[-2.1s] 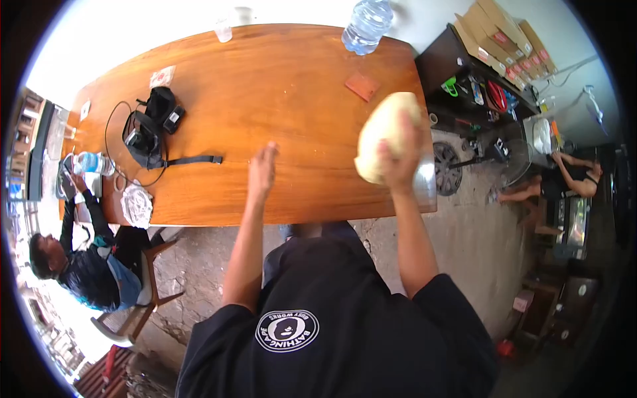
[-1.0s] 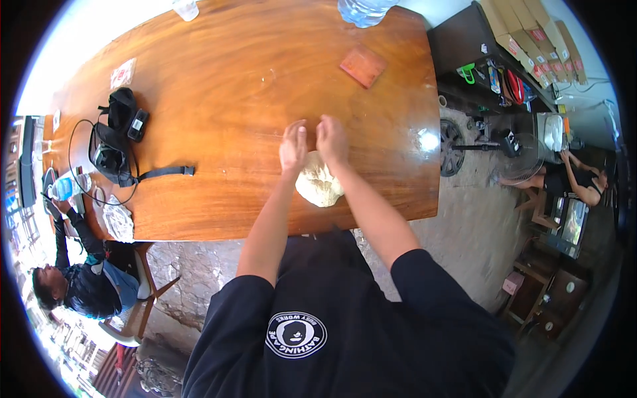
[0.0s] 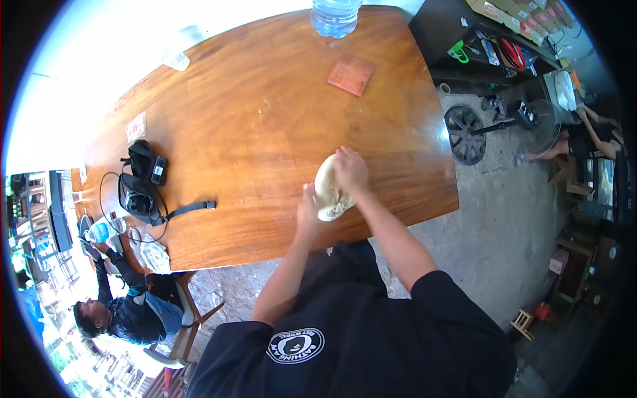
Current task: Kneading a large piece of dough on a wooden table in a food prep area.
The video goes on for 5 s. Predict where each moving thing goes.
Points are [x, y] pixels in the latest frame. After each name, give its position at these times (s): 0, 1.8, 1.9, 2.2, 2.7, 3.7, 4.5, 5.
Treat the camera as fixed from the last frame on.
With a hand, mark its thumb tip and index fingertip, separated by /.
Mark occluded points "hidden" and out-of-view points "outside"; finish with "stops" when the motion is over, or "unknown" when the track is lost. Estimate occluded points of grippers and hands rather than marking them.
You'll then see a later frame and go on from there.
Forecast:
pale yellow dough: [335, 187] [325, 196] [325, 199] [318, 221] [323, 167] [319, 221] [314, 181] [308, 198]
left hand: [303, 184]/[310, 187] [303, 162]/[308, 162] [298, 166]/[307, 164] [321, 221]/[313, 198] [298, 148]/[296, 139] [330, 221]/[323, 194] [292, 198]/[295, 193] [285, 153]/[285, 141]
right hand: [332, 164]/[336, 151] [306, 178]/[308, 167] [305, 181]/[307, 169] [313, 225]/[309, 202] [331, 119]/[325, 110] [317, 212]/[321, 190] [317, 168]/[318, 156] [291, 159]/[291, 143]

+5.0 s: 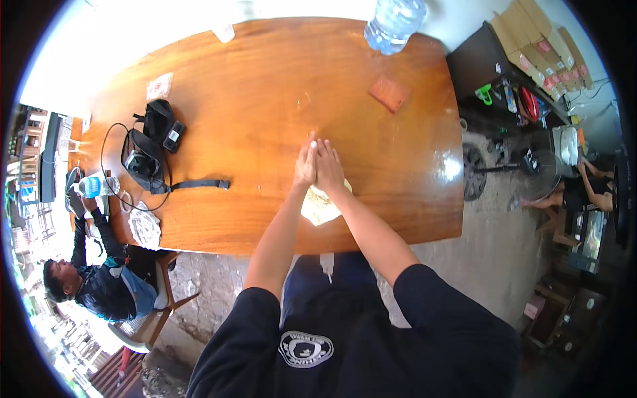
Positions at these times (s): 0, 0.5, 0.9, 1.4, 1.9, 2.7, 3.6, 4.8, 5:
pale yellow dough: [325, 200] [329, 183] [330, 175] [317, 198] [327, 221] [324, 181] [314, 221] [323, 189] [314, 203]
left hand: [314, 150]/[314, 139] [345, 152]/[343, 130] [315, 166]/[313, 164] [281, 161]/[285, 167] [333, 219]/[332, 198] [316, 169]/[302, 161] [300, 201]/[283, 184] [306, 189]/[301, 187] [302, 168]/[299, 168]
right hand: [317, 157]/[319, 143] [333, 154]/[342, 138] [375, 142]/[369, 136] [300, 195]/[302, 192] [328, 218]/[329, 200] [367, 131]/[354, 128] [306, 208]/[310, 194] [329, 179]/[340, 162] [320, 216]/[325, 204]

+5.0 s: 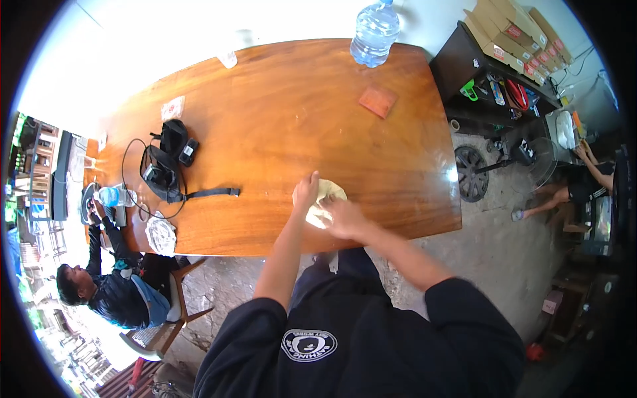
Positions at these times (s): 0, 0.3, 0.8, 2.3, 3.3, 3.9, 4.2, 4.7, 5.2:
pale yellow dough: [320, 203] [328, 203] [335, 203] [329, 214] [322, 195] [318, 214] [322, 204] [317, 174] [307, 193]
left hand: [309, 171]/[306, 172] [314, 177]/[302, 169] [330, 184]/[328, 165] [317, 201]/[310, 185] [305, 211]/[302, 214] [320, 199]/[317, 185] [326, 188]/[327, 171] [311, 162]/[301, 155] [280, 198]/[275, 193]
right hand: [325, 212]/[330, 202] [320, 161]/[321, 160] [334, 183]/[336, 164] [315, 215]/[316, 196] [321, 189]/[333, 173] [316, 203]/[315, 186] [323, 192]/[327, 175] [350, 132]/[346, 128] [300, 206]/[302, 189]

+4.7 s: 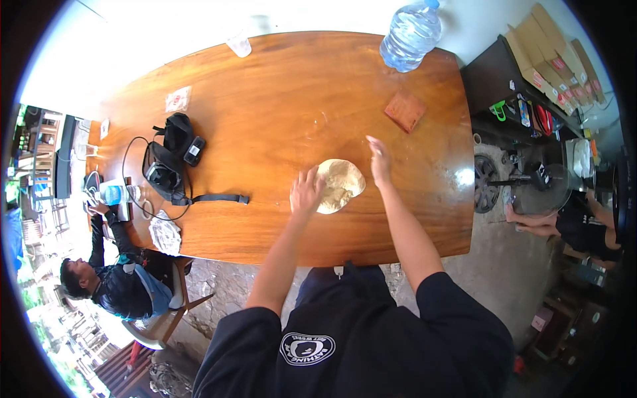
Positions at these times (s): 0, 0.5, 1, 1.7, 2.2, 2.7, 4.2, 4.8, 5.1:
pale yellow dough: [333, 186] [321, 207] [326, 217] [341, 168] [335, 190] [387, 195] [383, 204] [383, 217] [379, 189]
left hand: [327, 174]/[317, 163] [292, 208]/[286, 200] [329, 204]/[323, 183] [334, 140]/[326, 130] [327, 175]/[320, 178] [383, 191]/[363, 185] [374, 184]/[367, 169] [383, 220]/[380, 196] [374, 167]/[363, 150]
right hand: [372, 143]/[368, 137] [313, 219]/[316, 201] [321, 207]/[325, 188] [352, 128]/[345, 121] [339, 172]/[347, 157] [389, 191]/[398, 172] [394, 130]/[399, 130] [374, 215]/[379, 195] [366, 165]/[368, 145]

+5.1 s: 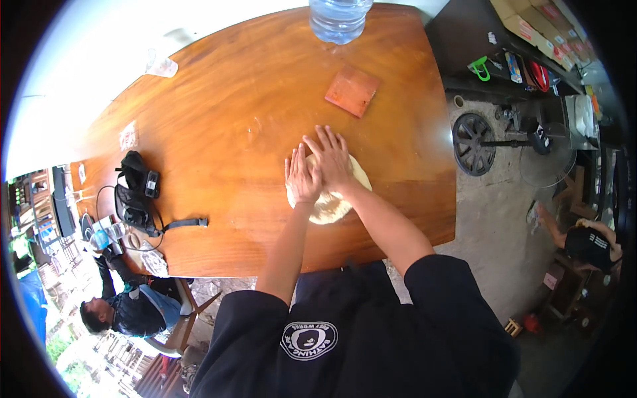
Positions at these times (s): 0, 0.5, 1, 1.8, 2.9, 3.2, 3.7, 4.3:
pale yellow dough: [329, 188] [333, 199] [318, 210] [321, 196] [313, 216] [320, 235] [311, 199] [317, 210]
left hand: [321, 165]/[307, 146] [323, 230]/[314, 215] [266, 183]/[273, 179] [315, 169]/[311, 145] [262, 198]/[268, 191] [327, 228]/[323, 201] [297, 156]/[284, 137] [308, 245]/[299, 224]
right hand: [314, 162]/[312, 139] [346, 179]/[357, 167] [306, 156]/[315, 138] [311, 167]/[313, 145] [299, 173]/[308, 170] [317, 226]/[321, 206] [293, 155]/[292, 134] [312, 206]/[324, 186]

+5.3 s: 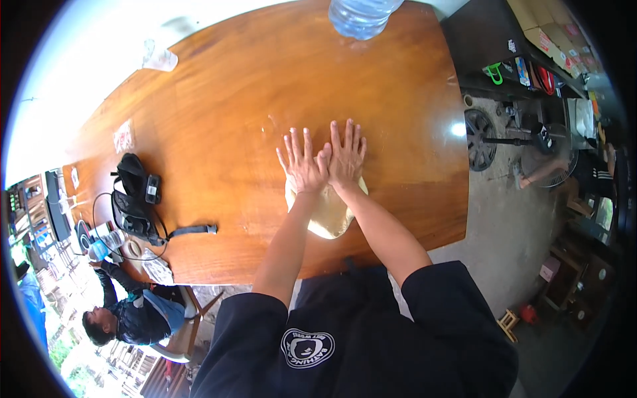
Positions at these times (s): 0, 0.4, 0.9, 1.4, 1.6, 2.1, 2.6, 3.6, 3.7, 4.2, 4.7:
pale yellow dough: [326, 201] [331, 200] [297, 227] [300, 219] [302, 212] [299, 221] [270, 242] [378, 313] [384, 316] [413, 292] [434, 289]
left hand: [323, 152]/[306, 132] [319, 202]/[310, 188] [249, 249]/[260, 231] [298, 192]/[277, 175] [239, 195]/[238, 174] [269, 219]/[258, 205] [238, 241]/[237, 218] [389, 391]/[420, 343] outside/[433, 373] outside [394, 384]/[389, 333]
right hand: [326, 148]/[334, 126] [390, 155]/[386, 146] [303, 234]/[306, 224] [349, 246]/[345, 244] [368, 211]/[364, 214] [299, 203]/[294, 192] [267, 265]/[262, 245] [431, 306]/[400, 304] [433, 310]/[401, 312] [450, 281]/[428, 283] [474, 288]/[455, 272]

